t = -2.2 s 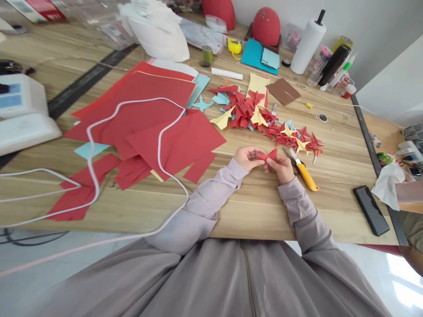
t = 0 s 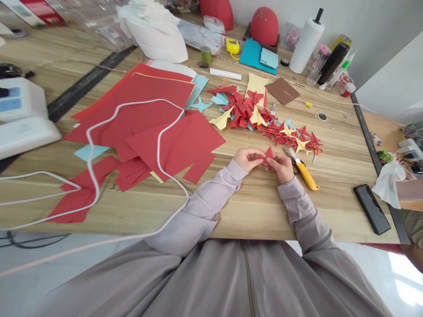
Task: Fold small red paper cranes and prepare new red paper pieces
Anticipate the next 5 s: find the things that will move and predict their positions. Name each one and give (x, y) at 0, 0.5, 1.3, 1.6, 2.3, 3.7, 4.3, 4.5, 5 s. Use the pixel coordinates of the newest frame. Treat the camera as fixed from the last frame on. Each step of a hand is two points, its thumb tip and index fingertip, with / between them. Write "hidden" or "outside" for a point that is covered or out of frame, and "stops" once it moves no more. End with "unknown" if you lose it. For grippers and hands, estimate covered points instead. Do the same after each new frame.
left hand: (266, 162)/(266, 158) (263, 161)/(260, 160) (267, 164)/(262, 153) (268, 164)/(264, 152) (266, 161)/(262, 153) (268, 160)/(261, 154) (260, 151)/(261, 147) (263, 152)/(260, 147) (261, 149)/(260, 146)

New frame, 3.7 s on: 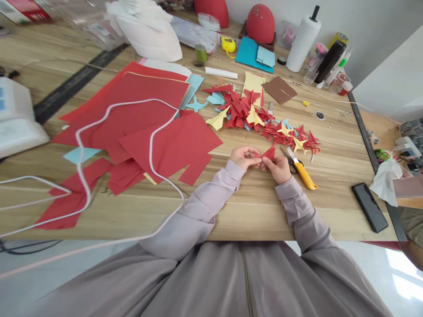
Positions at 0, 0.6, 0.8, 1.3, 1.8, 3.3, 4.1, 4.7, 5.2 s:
left hand: (266, 160)/(259, 154) (257, 151)/(258, 147) (260, 152)/(258, 147) (258, 149)/(257, 145) (266, 158)/(260, 150) (262, 154)/(259, 149) (264, 159)/(259, 150) (263, 158)/(258, 153) (258, 149)/(259, 146)
right hand: (263, 157)/(263, 161) (263, 157)/(263, 158) (263, 157)/(263, 160) (262, 157)/(263, 159) (266, 155)/(263, 160) (266, 156)/(267, 145) (264, 157)/(266, 155) (264, 157)/(267, 161) (268, 154)/(265, 158)

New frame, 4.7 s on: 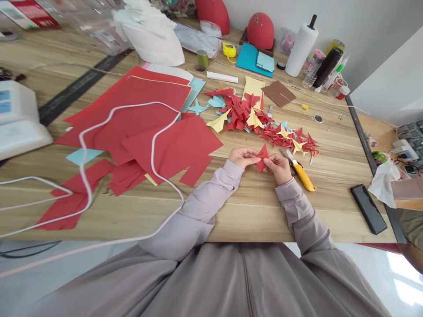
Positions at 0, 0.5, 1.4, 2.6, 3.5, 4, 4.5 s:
red folded paper star: (262, 157) (262, 158) (258, 156) (258, 154) (258, 151) stops
black-handled scissors: (289, 163) (289, 163) (289, 163) (289, 163) (289, 163) (289, 163) (279, 161)
left hand: (262, 160)/(258, 155) (258, 151)/(259, 148) (258, 152)/(254, 145) (261, 159)/(258, 147) (262, 153)/(258, 148) (260, 152)/(256, 148) (258, 151)/(255, 146)
right hand: (264, 159)/(266, 163) (267, 156)/(265, 160) (258, 162)/(259, 168) (262, 160)/(264, 162) (278, 160)/(279, 165) (286, 162)/(287, 161) (280, 165)/(278, 162)

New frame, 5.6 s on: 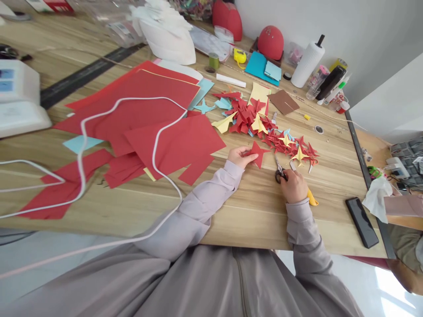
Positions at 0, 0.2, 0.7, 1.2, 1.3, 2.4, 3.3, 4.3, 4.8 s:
black-handled scissors: (279, 170) (275, 166) (275, 164) (263, 173) (261, 172) (260, 172) stops
right hand: (283, 178)/(282, 174) (276, 175)/(279, 171) (276, 174)/(274, 164) (268, 182)/(263, 178) (266, 183)/(262, 178) stops

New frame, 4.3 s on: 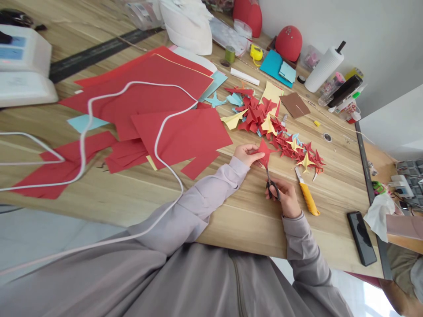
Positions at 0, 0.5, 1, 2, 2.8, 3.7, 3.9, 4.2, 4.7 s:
red folded paper star: (264, 153) (264, 153) (265, 153) (265, 153) (264, 150) (284, 167) (275, 169) (265, 161) (268, 158)
black-handled scissors: (268, 179) (268, 179) (269, 180) (269, 181) (285, 174) (295, 177) stops
left hand: (269, 154)/(261, 153) (268, 154)/(261, 153) (268, 153)/(261, 153) (268, 154)/(261, 154) (263, 151)/(261, 148) (272, 167)/(260, 165) (280, 180)/(273, 170) (272, 161)/(266, 160) (268, 162)/(263, 152)
right hand: (270, 187)/(266, 182) (269, 188)/(265, 182) (268, 188)/(266, 182) (266, 190)/(266, 182) (287, 183)/(288, 173) (284, 174)/(283, 175) (273, 178)/(269, 175) (273, 172)/(279, 167) (273, 158)/(270, 164)

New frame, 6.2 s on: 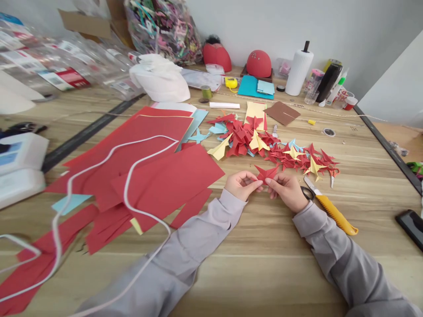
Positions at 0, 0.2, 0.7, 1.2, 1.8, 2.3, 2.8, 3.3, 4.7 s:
left hand: (266, 182)/(258, 182) (267, 181)/(258, 182) (266, 180)/(257, 182) (266, 179)/(258, 181) (265, 177)/(255, 176) (267, 181)/(258, 174) (267, 182)/(259, 174) stops

